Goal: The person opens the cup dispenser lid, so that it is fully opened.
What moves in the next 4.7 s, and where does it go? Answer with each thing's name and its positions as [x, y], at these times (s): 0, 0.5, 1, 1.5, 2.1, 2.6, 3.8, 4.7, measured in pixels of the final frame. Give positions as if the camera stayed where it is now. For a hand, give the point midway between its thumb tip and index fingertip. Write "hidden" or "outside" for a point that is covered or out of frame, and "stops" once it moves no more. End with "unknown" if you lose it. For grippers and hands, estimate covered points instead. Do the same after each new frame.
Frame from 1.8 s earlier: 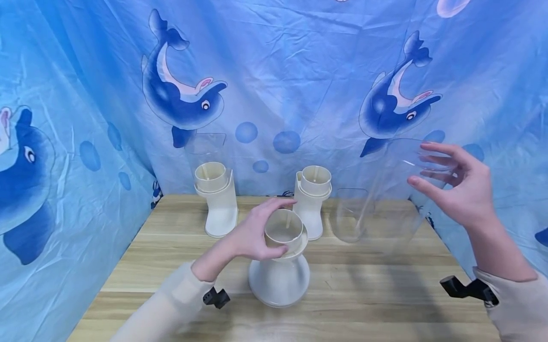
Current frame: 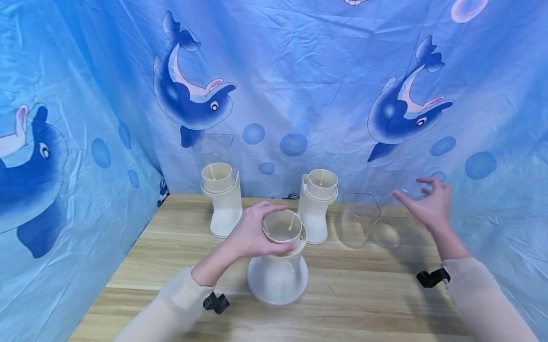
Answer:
cream dispenser stand with round base: [279, 257] [279, 239] [279, 213] [279, 204] stops
cream dispenser stand with oval base: [223, 200] [223, 200] [223, 200] [223, 200] [223, 200] [223, 200] [227, 200] [265, 226]
clear flat-sided cover: [217, 162] [217, 162] [217, 162] [217, 162] [217, 162] [217, 162] [218, 159] [262, 175]
left hand: [285, 228] [281, 207] [276, 181] [272, 173] [248, 150] [179, 151] [193, 157] [233, 183]
right hand: [405, 185] [401, 192] [400, 193] [401, 193] [403, 177] [323, 140] [217, 149] [272, 167]

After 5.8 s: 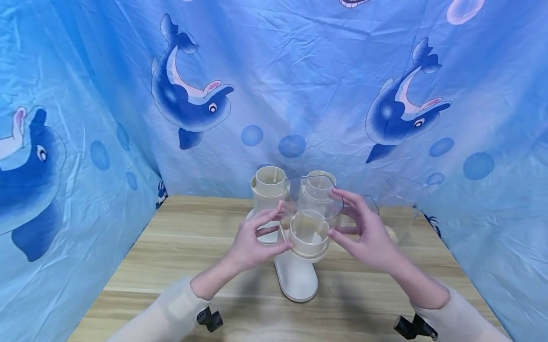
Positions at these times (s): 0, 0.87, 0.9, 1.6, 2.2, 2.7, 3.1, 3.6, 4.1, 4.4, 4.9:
right hand: [328, 213] [331, 213] [331, 212] [334, 203] stops

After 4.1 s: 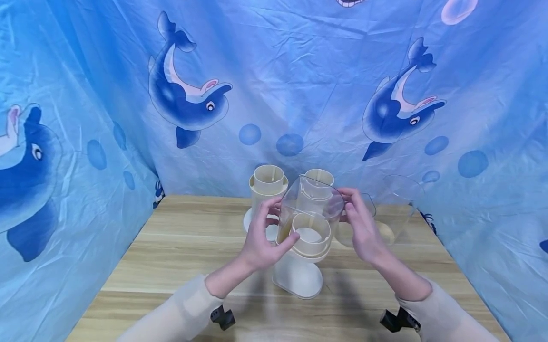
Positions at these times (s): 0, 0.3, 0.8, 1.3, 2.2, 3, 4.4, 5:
clear flat-sided cover: [310, 213] [309, 214] [310, 214] [309, 214] [308, 213] [308, 214] [311, 212] [317, 204]
left hand: [287, 218] [287, 222] [288, 222] [285, 227] [287, 224] [285, 227] [287, 228] [290, 229]
right hand: [336, 199] [337, 197] [334, 197] [326, 175] [276, 207] [276, 209] [280, 210] [291, 192]

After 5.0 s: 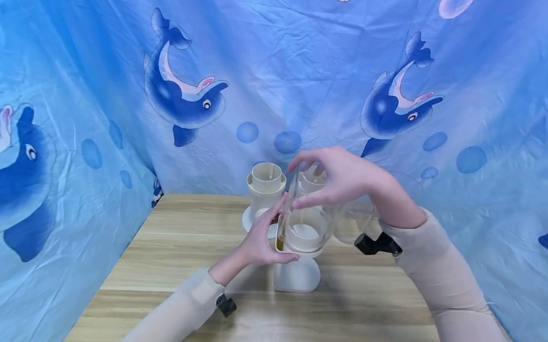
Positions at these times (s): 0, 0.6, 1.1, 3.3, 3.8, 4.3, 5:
cream dispenser stand with oval base: [300, 253] [301, 252] [295, 256] [286, 257] [286, 257] [284, 257] [272, 254]
clear flat-sided cover: [314, 201] [382, 195] [405, 200] hidden [429, 224] [430, 226] [425, 225]
left hand: [288, 227] [305, 228] [301, 232] [294, 230] [293, 231] [290, 230] [275, 227]
right hand: [287, 189] [357, 169] [385, 170] unknown

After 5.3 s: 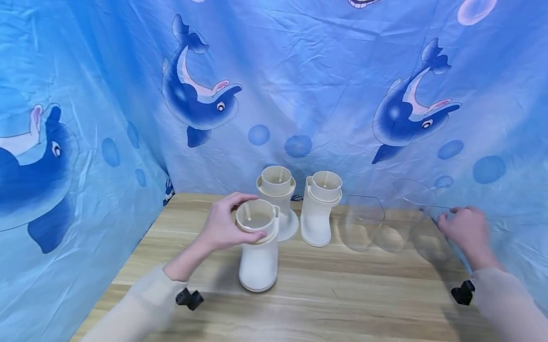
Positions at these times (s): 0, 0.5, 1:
cream dispenser stand with oval base: [258, 245] [230, 214] [232, 202]
left hand: [256, 217] [228, 184] [226, 173]

